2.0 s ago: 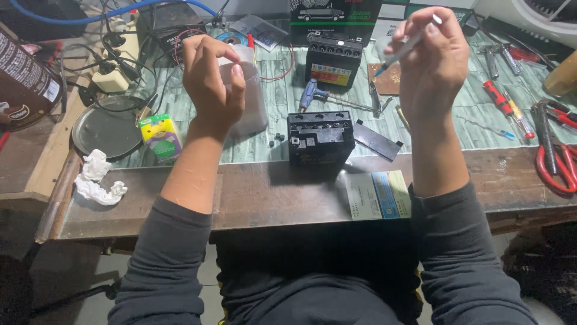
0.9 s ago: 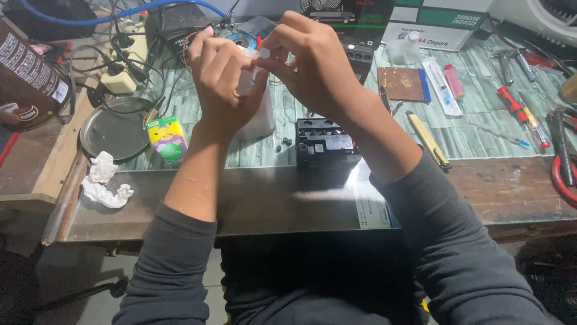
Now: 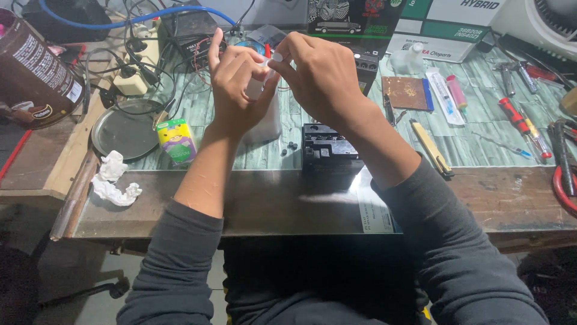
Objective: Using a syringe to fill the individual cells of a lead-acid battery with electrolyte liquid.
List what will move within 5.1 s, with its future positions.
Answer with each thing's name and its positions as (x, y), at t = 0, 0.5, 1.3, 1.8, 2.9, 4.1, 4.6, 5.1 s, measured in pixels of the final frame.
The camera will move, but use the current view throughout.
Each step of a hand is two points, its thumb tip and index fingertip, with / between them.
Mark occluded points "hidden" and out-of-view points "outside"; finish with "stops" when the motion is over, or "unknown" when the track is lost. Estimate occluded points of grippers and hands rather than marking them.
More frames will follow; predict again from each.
clear plastic syringe with blue needle hub: (268, 70) (270, 70) (273, 67) hidden (437, 67) (435, 77) (418, 84) (406, 90)
left hand: (278, 69)/(264, 84) (278, 71)/(264, 84) (278, 75)/(262, 73) (246, 73)/(244, 60) (245, 74)/(248, 65) stops

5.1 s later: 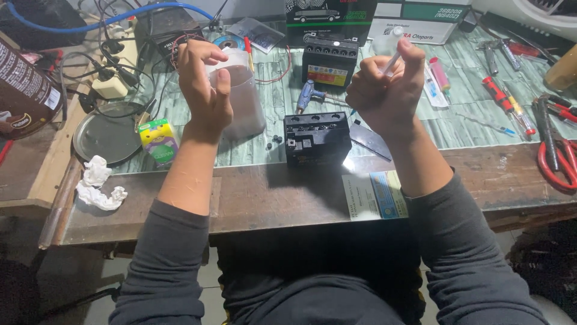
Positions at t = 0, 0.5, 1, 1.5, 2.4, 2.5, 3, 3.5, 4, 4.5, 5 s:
clear plastic syringe with blue needle hub: (381, 75) (380, 76) (378, 77) (379, 79) (412, 52) (403, 49) (322, 55) (227, 59) (236, 57) (244, 63) (244, 64)
left hand: (220, 69)/(223, 61) (219, 69)/(223, 59) (221, 69)/(224, 60) (221, 69)/(224, 61) (221, 70)/(224, 61) (221, 69)/(224, 60) (243, 77)/(233, 63) (233, 61)/(208, 51) (238, 60)/(228, 56) (246, 62)/(240, 63) (248, 58)/(234, 55)
right hand: (403, 41)/(390, 84) (398, 44)/(389, 85) (390, 50)/(385, 86) (386, 53)/(384, 85) (443, 29)/(432, 42) (431, 29)/(421, 42) (325, 63)/(312, 52) (222, 60)/(219, 56) (233, 51)/(241, 44) (254, 44)/(274, 49) (250, 58)/(272, 62)

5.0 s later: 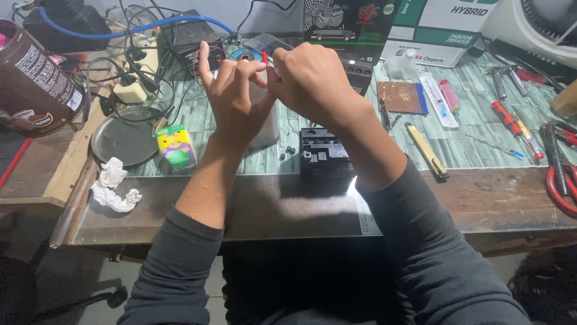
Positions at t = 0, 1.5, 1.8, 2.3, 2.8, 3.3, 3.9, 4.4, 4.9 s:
left hand: (275, 73)/(261, 69) (274, 80)/(266, 70) (277, 77)/(264, 64) (278, 74)/(265, 65) (274, 75)/(264, 68) (277, 80)/(269, 82) (276, 81)/(264, 89) stops
right hand: (273, 72)/(294, 77) (277, 78)/(285, 75) (276, 73)/(287, 73) (269, 63)/(289, 70) (265, 66)/(287, 68) (267, 69)/(286, 73) (266, 68)/(290, 78) (262, 70)/(293, 75) (267, 71)/(294, 75)

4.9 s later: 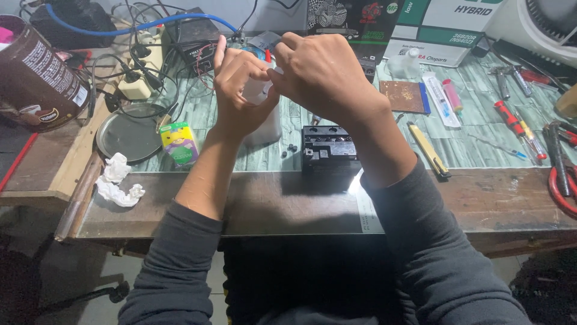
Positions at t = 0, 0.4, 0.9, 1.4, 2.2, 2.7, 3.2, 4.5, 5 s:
clear plastic syringe with blue needle hub: (271, 79) (272, 75) (268, 71) (268, 78) (274, 71) (435, 49) (411, 81) (382, 101) (384, 103)
left hand: (282, 79)/(268, 88) (282, 78)/(271, 71) (271, 71)/(266, 74) (271, 76)/(269, 79) (279, 73)/(271, 63) (253, 78)/(249, 56) (255, 75)/(255, 59) (252, 77)/(257, 69) (252, 76)/(256, 69)
right hand: (271, 67)/(297, 72) (272, 58)/(295, 57) (267, 55)/(310, 68) (278, 58)/(296, 57) (274, 67)/(282, 57) (451, 33)/(440, 23) (445, 55)/(413, 94) (414, 69)/(366, 95) (414, 60)/(375, 104)

